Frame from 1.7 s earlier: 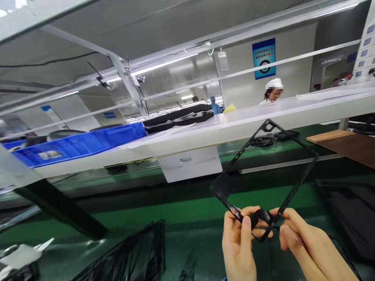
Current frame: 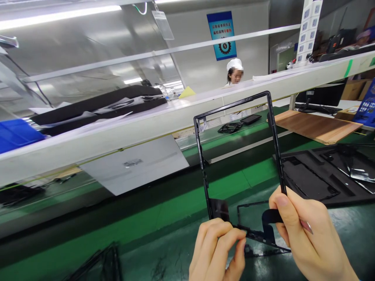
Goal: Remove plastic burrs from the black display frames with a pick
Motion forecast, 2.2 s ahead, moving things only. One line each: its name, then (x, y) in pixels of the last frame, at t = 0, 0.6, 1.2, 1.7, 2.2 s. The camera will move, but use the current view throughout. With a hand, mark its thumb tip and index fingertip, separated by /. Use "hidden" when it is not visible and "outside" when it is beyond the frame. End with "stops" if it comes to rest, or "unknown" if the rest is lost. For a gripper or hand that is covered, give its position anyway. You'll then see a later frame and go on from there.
black plastic display frame: (241, 168) (236, 175) (238, 173) (232, 174) (232, 174)
small metal pick: (307, 226) (302, 222) (298, 217) (289, 229) (293, 221)
left hand: (232, 232)/(243, 239) (234, 233)/(245, 239) (235, 236)/(240, 242) (233, 238)/(247, 248) (230, 242)/(240, 253)
right hand: (274, 199)/(279, 225) (265, 196)/(276, 222) (268, 198)/(273, 220) (262, 204)/(275, 231) (264, 199)/(276, 224)

